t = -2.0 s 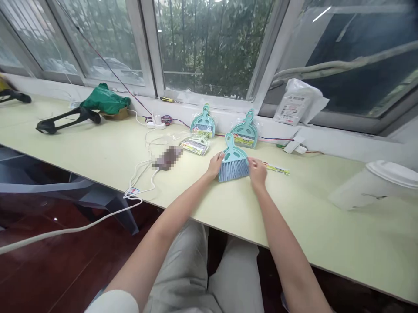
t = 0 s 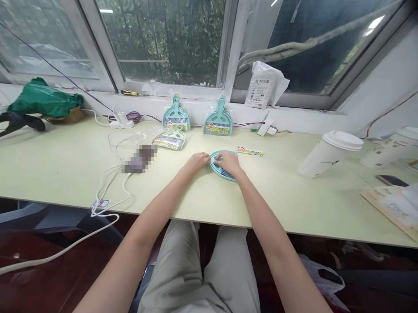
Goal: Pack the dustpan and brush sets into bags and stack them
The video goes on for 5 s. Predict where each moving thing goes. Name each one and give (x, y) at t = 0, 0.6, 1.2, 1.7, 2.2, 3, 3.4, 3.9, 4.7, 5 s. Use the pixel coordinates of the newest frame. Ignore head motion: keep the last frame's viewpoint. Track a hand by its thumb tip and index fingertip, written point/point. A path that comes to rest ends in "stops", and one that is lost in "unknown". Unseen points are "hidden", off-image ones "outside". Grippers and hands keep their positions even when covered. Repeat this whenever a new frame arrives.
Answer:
light blue dustpan: (221, 169) (217, 153) (211, 150) (206, 148) (208, 147) (216, 148) (224, 145) (221, 151) (214, 149) (216, 141)
light blue hand brush: (224, 169) (218, 155) (211, 151) (206, 148) (208, 146) (215, 147) (223, 144) (220, 150) (214, 148) (215, 141)
yellow-green printed label card: (250, 152) (250, 152) (219, 157) (213, 150) (215, 152) (221, 150) (228, 146) (228, 151) (220, 151) (221, 146)
clear plastic bag: hidden hidden hidden hidden hidden (141, 127) (179, 135) (185, 143) (190, 138) (195, 125)
left hand: (206, 163)/(209, 164) (214, 157)/(209, 148) unknown
right hand: (215, 162)/(216, 161) (235, 145)/(233, 143) (220, 159)/(217, 155) (211, 153)/(210, 146) (215, 152)/(219, 147) (223, 153)/(226, 150) (229, 149)/(233, 146) (229, 153)/(231, 149) (220, 153)/(221, 149) (221, 148)/(223, 146)

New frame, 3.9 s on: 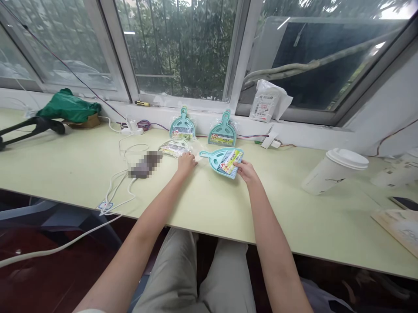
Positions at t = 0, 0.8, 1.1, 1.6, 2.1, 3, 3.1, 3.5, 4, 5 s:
light blue dustpan: (224, 161) (218, 159) (219, 152) (221, 150) (222, 147) (225, 144) (223, 144) (228, 148) (226, 145) (213, 151)
light blue hand brush: (223, 160) (217, 158) (219, 151) (221, 149) (222, 147) (225, 143) (223, 144) (227, 148) (226, 144) (214, 150)
yellow-green printed label card: (231, 162) (223, 161) (224, 157) (225, 157) (226, 156) (228, 154) (226, 155) (227, 159) (227, 154) (214, 157)
clear plastic bag: (190, 151) (195, 147) (200, 136) (209, 141) (216, 141) (222, 142) (222, 143) (227, 148) (226, 149) (214, 154)
left hand: (196, 162)/(195, 159) (204, 153)/(205, 152) (196, 144)/(180, 140) (215, 155)/(219, 152) (218, 158)/(213, 146) (218, 156)/(216, 149) (218, 158)/(214, 149) (220, 163)/(217, 150) (217, 167)/(222, 159) (204, 159)/(205, 155)
right hand: (232, 164)/(234, 160) (223, 163)/(224, 160) (224, 159)/(227, 156) (225, 157)/(228, 155) (226, 156)/(228, 155) (228, 155)/(231, 153) (229, 154)/(230, 153) (241, 152)/(239, 155) (230, 155)/(235, 152) (228, 159)/(224, 157)

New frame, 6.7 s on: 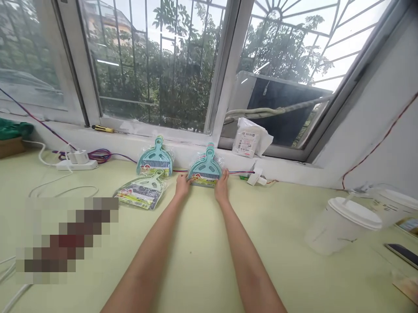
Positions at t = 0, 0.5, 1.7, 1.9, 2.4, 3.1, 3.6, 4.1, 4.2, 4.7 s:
light green dustpan: (140, 192) (140, 192) (179, 231) (202, 238) (192, 212) (201, 215) (202, 220) (213, 211) (211, 213) (204, 216)
green hand brush with grey bristles: (140, 192) (140, 192) (179, 231) (202, 238) (192, 212) (201, 215) (202, 220) (213, 211) (211, 213) (204, 216)
yellow-green printed label card: (137, 196) (137, 196) (167, 244) (208, 260) (195, 234) (205, 228) (209, 236) (220, 225) (218, 225) (212, 233)
clear plastic bag: (140, 192) (140, 192) (177, 233) (201, 240) (192, 220) (199, 221) (186, 220) (103, 185) (94, 202) (94, 202)
left hand: (193, 179)/(190, 174) (192, 179)/(187, 174) (201, 265)/(195, 239) (204, 247)/(197, 221) (183, 208)/(182, 204) (178, 205)/(181, 206) (173, 195)/(167, 186) (83, 187)/(75, 183) (80, 187)/(55, 180) (188, 207)/(186, 200)
right hand: (218, 179)/(225, 169) (218, 178)/(225, 168) (204, 226)/(204, 223) (206, 228)/(208, 218) (215, 221)/(213, 219) (210, 222)/(216, 213) (212, 228)/(214, 215) (219, 218)/(224, 212) (218, 218)/(223, 212) (214, 223)/(218, 222)

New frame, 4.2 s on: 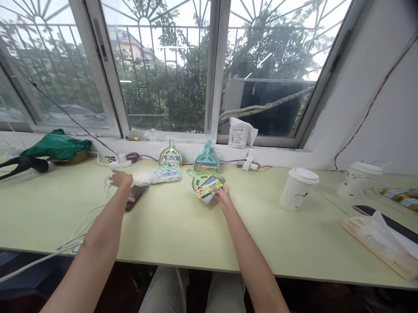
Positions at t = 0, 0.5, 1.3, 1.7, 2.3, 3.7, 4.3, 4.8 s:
light green dustpan: (207, 184) (203, 187) (201, 193) (201, 193) (187, 197) (213, 197) (207, 189) (197, 186)
green hand brush with grey bristles: (207, 184) (203, 187) (201, 194) (202, 194) (229, 203) (217, 198) (207, 190) (198, 187)
yellow-green printed label card: (209, 188) (206, 192) (239, 189) (239, 189) (239, 189) (239, 189) (239, 189) (226, 187)
left hand: (130, 171)/(118, 167) (191, 181)/(191, 178) (195, 183)/(200, 179) (197, 181)/(202, 177) (177, 185)/(178, 188) (197, 196)/(202, 197) (204, 189)/(203, 181) (191, 186)/(193, 181)
right hand: (211, 186)/(215, 184) (209, 190)/(212, 190) (203, 185)/(204, 187) (204, 183)/(206, 187) (222, 191)/(225, 192) (207, 196)/(207, 195) (211, 181)/(213, 180) (234, 193)/(228, 193)

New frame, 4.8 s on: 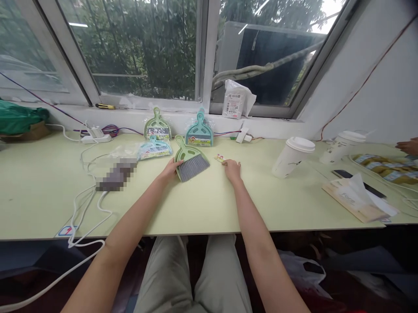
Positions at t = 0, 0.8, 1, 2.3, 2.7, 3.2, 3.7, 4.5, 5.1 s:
light green dustpan: (190, 161) (184, 160) (183, 160) (195, 159) (199, 155) stops
green hand brush with grey bristles: (191, 163) (184, 162) (184, 162) (195, 160) (199, 156) stops
yellow-green printed label card: (221, 160) (220, 164) (224, 164) (195, 164) (198, 158) stops
left hand: (184, 161)/(185, 156) (180, 161)/(177, 156) (179, 160)/(176, 155) (189, 165)/(187, 157) (191, 162)/(190, 152) (191, 163)/(190, 153) stops
right hand: (228, 166)/(222, 166) (222, 167)/(218, 163) (224, 166)/(223, 162) (217, 162)/(222, 156) (199, 168)/(200, 162) (197, 166)/(199, 156) stops

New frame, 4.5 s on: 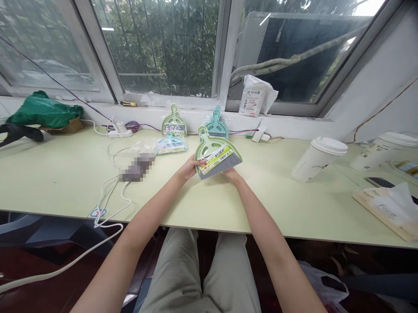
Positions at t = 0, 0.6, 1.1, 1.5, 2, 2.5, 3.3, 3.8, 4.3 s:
light green dustpan: (216, 154) (215, 153) (210, 150) (213, 152) (217, 151) (215, 159) (209, 162) (212, 152) (213, 149)
green hand brush with grey bristles: (216, 155) (215, 154) (210, 150) (213, 152) (217, 151) (215, 159) (209, 162) (212, 152) (213, 149)
clear plastic bag: (146, 146) (146, 146) (146, 146) (146, 146) (160, 145) (180, 153) (195, 147) (200, 142) (206, 140)
left hand: (207, 162)/(209, 151) (207, 161)/(207, 151) (205, 159)/(203, 149) (193, 150)/(194, 145) (162, 152)/(167, 151) (181, 155)/(185, 149) (194, 154)/(198, 152) (196, 147)/(199, 146) (204, 152)/(209, 152)
right hand: (213, 163)/(215, 151) (213, 161)/(214, 152) (225, 151)/(219, 148) (216, 157)/(219, 155) (221, 157)/(225, 154) (220, 161)/(223, 157) (215, 164)/(216, 159) (217, 158)/(220, 155) (218, 156)/(221, 154)

